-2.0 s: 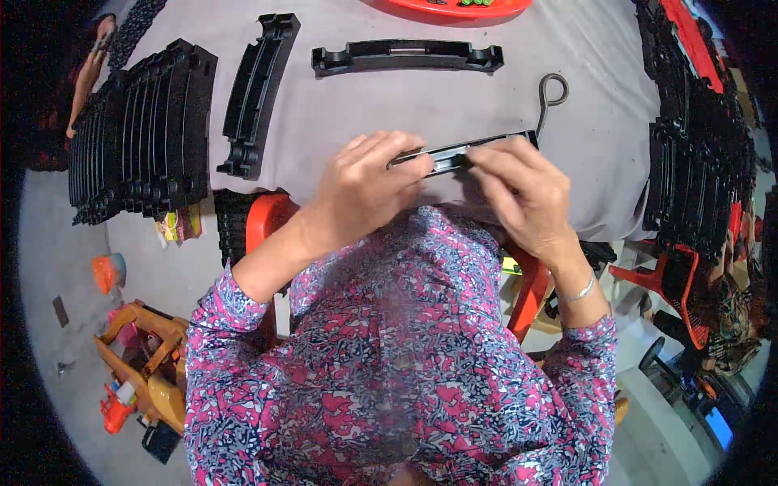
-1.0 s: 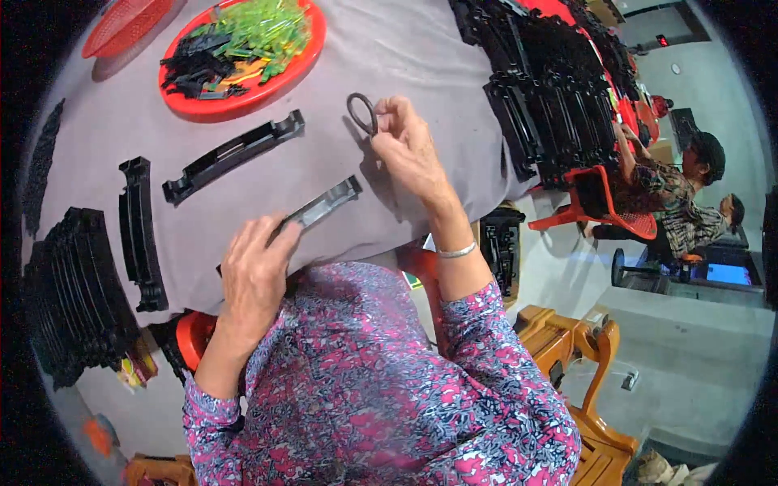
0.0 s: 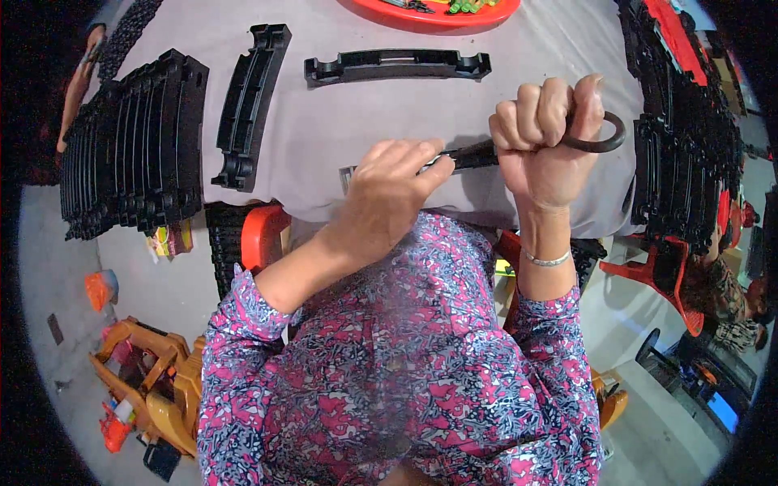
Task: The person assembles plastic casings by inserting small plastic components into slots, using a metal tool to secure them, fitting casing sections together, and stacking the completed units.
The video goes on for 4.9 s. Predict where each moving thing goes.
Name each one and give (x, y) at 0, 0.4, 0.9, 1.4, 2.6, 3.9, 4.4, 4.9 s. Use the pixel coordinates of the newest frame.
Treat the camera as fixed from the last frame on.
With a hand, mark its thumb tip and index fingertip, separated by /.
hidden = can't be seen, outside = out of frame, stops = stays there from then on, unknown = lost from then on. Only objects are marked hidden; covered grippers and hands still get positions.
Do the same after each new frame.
black plastic casing: (435, 163) (436, 166) (437, 166) (434, 167) (438, 164) (442, 162) (430, 162) (424, 186)
metal rod tool with loop handle: (535, 137) (516, 149) (519, 145) (518, 145) (533, 142) (541, 135) (539, 152) (473, 235)
left hand: (427, 184)/(442, 161) (431, 189)/(445, 165) (435, 191)/(449, 168) (433, 190)/(451, 167) (432, 180)/(445, 162) (430, 173)/(446, 158) (373, 184)/(385, 138) (400, 125)/(420, 87)
right hand: (605, 85)/(558, 136) (526, 98)/(519, 159) (530, 111)/(521, 163) (540, 115)/(525, 164) (590, 107)/(553, 146) (591, 98)/(549, 137) (530, 129)/(518, 129) (473, 223)/(459, 211)

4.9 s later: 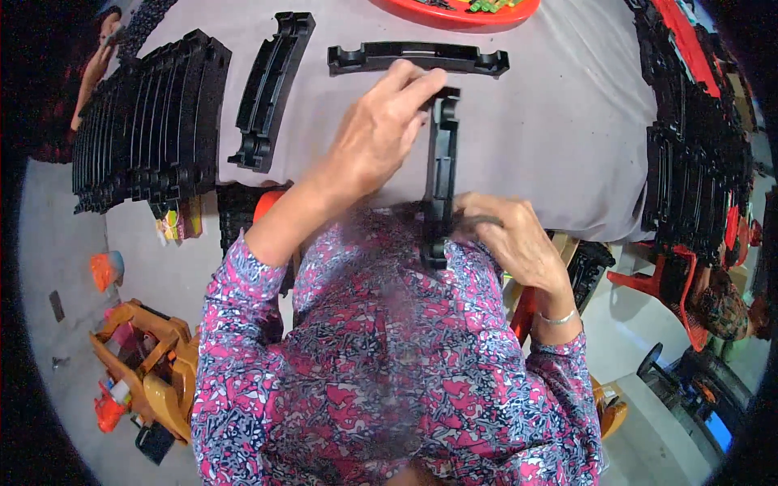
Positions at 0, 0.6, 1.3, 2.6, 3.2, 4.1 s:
black plastic casing: (440, 176) (452, 174) (472, 159) (465, 177) stops
metal rod tool with loop handle: (486, 226) (543, 124) (550, 112) (541, 121) (548, 121) (547, 124)
left hand: (419, 115)/(441, 79) (466, 208)/(446, 113) (484, 176)/(481, 86) (464, 187)/(471, 149) (460, 213)/(468, 171) (447, 208)/(464, 183)
right hand: (486, 215)/(473, 204) (613, 83)/(566, 113) (598, 63)/(572, 98) (582, 76)/(563, 112) (591, 76)/(574, 113) (583, 76)/(569, 113)

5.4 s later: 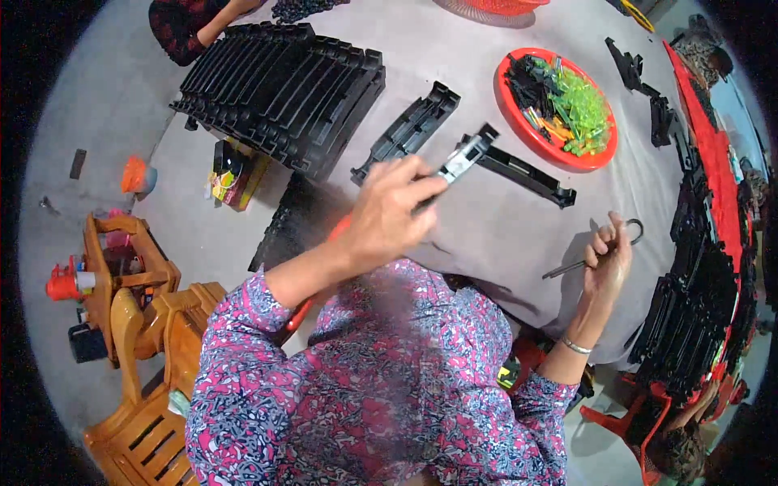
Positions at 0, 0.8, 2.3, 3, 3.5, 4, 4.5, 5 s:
black plastic casing: (442, 177) (420, 144) (411, 137) (415, 144) (418, 143) (418, 144) (418, 142) (425, 140)
metal rod tool with loop handle: (594, 256) (575, 253) (564, 248) (571, 250) stops
left hand: (429, 206)/(436, 181) (417, 173)/(424, 152) (418, 154)/(414, 142) (404, 146)/(408, 121) (406, 145)/(409, 121) (411, 144)/(414, 115) (413, 136)/(419, 108) (413, 125)/(407, 93)
right hand: (625, 222)/(610, 213) (598, 218)/(596, 210) (584, 221)/(593, 205) (590, 218)/(593, 206) stops

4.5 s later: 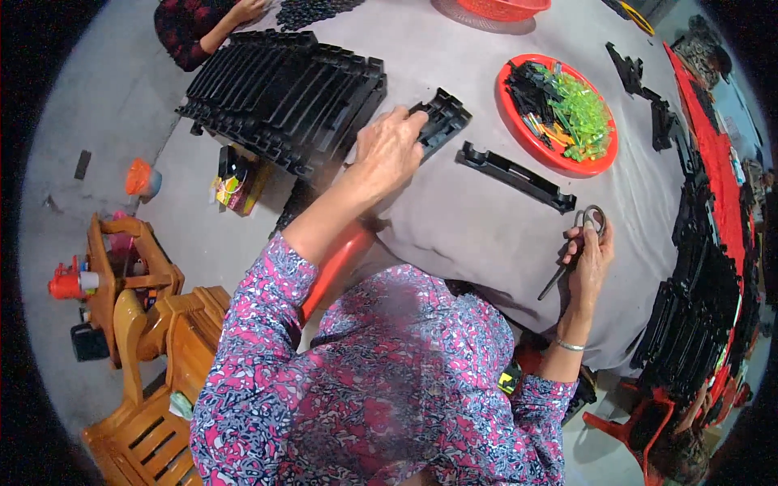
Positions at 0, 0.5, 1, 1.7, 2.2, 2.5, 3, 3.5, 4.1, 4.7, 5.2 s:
black plastic casing: (421, 149) (426, 147) (322, 97) (317, 98) (316, 98) (315, 98) hidden hidden hidden hidden hidden
pair of black plastic casings: (408, 136) (412, 129) (306, 88) (303, 90) (303, 91) (301, 91) hidden hidden hidden hidden hidden
left hand: (415, 144)/(421, 116) (415, 132)/(410, 101) (309, 85)/(300, 59) (305, 84)/(297, 61) (306, 83)/(298, 59) (304, 80)/(296, 57) (419, 196)/(428, 181) (464, 239)/(467, 231) (465, 237)/(466, 231) (458, 236)/(461, 231) (456, 237)/(457, 230)
right hand: (588, 222)/(593, 210) (590, 223)/(593, 210) (588, 222)/(592, 210) (589, 222)/(591, 210) (589, 224)/(593, 211) (588, 224)/(592, 211) (585, 222)/(597, 213) (590, 225)/(602, 218) (583, 226)/(600, 215) (585, 227)/(608, 220) (584, 232)/(609, 223)

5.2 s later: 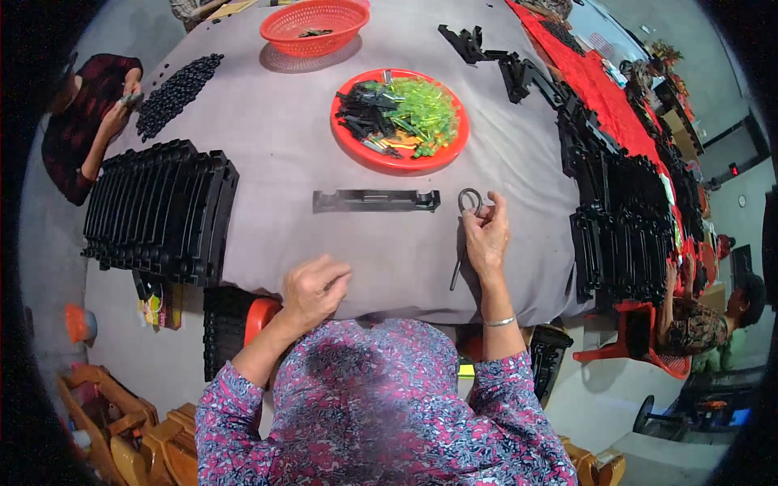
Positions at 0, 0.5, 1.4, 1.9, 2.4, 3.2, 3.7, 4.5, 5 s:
metal rod tool with loop handle: (463, 239) (463, 245) (531, 155) (518, 35) (502, 46) (513, 37) (496, 37) (514, 60) (511, 48)
pair of black plastic casings: (457, 44) (457, 44) (457, 44) (457, 44) (457, 44) (457, 44) (461, 45) (465, 65) (476, 77)
left hand: (346, 277)/(344, 270) (367, 280)/(370, 274) (449, 263)/(458, 253) (449, 280)/(460, 263) (450, 293)/(464, 276) (449, 287)/(457, 278) stops
right hand: (468, 213)/(489, 193) (471, 211)/(474, 199) (546, 151)/(536, 161) (524, 25)/(519, 35) (505, 31)/(506, 39) (521, 20)/(520, 29) (493, 23)/(494, 35) (508, 43)/(516, 58) (512, 30)/(516, 44)

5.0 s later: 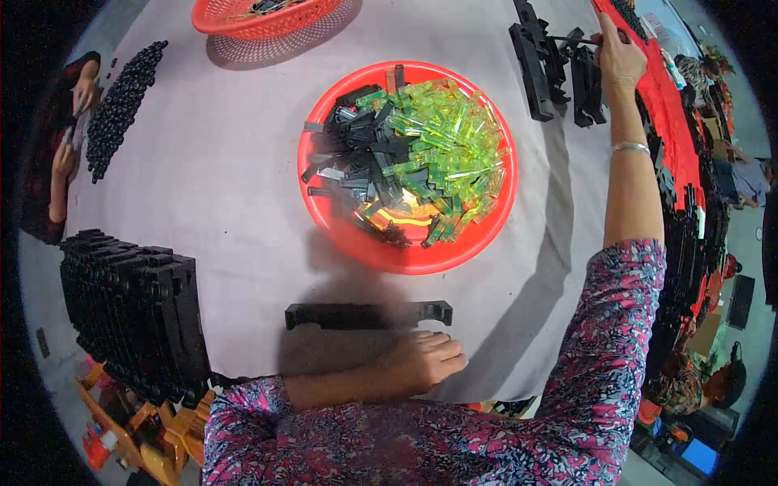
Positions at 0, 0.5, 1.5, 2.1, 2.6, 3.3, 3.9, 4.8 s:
metal rod tool with loop handle: (590, 41) (607, 147) (617, 109) (606, 73) (612, 155) (616, 143) (622, 115) (632, 117)
pair of black plastic casings: (532, 70) (532, 110) stops
black plastic casing: (569, 44) (569, 44) (563, 94) (567, 237) stops
black plastic casing: (553, 66) (553, 66) (553, 66) (553, 66) (560, 118) (554, 118) stops
black plastic casing: (582, 87) (582, 87) (582, 87) (582, 87) (582, 87) (582, 87) (582, 87) (579, 149)
right hand: (599, 20)/(598, 37) (614, 94)/(616, 118) (633, 84)/(625, 102) (629, 58)/(618, 69) (625, 103)/(624, 130) (637, 116)/(630, 131) (635, 97)/(630, 116) (651, 103)/(639, 111)

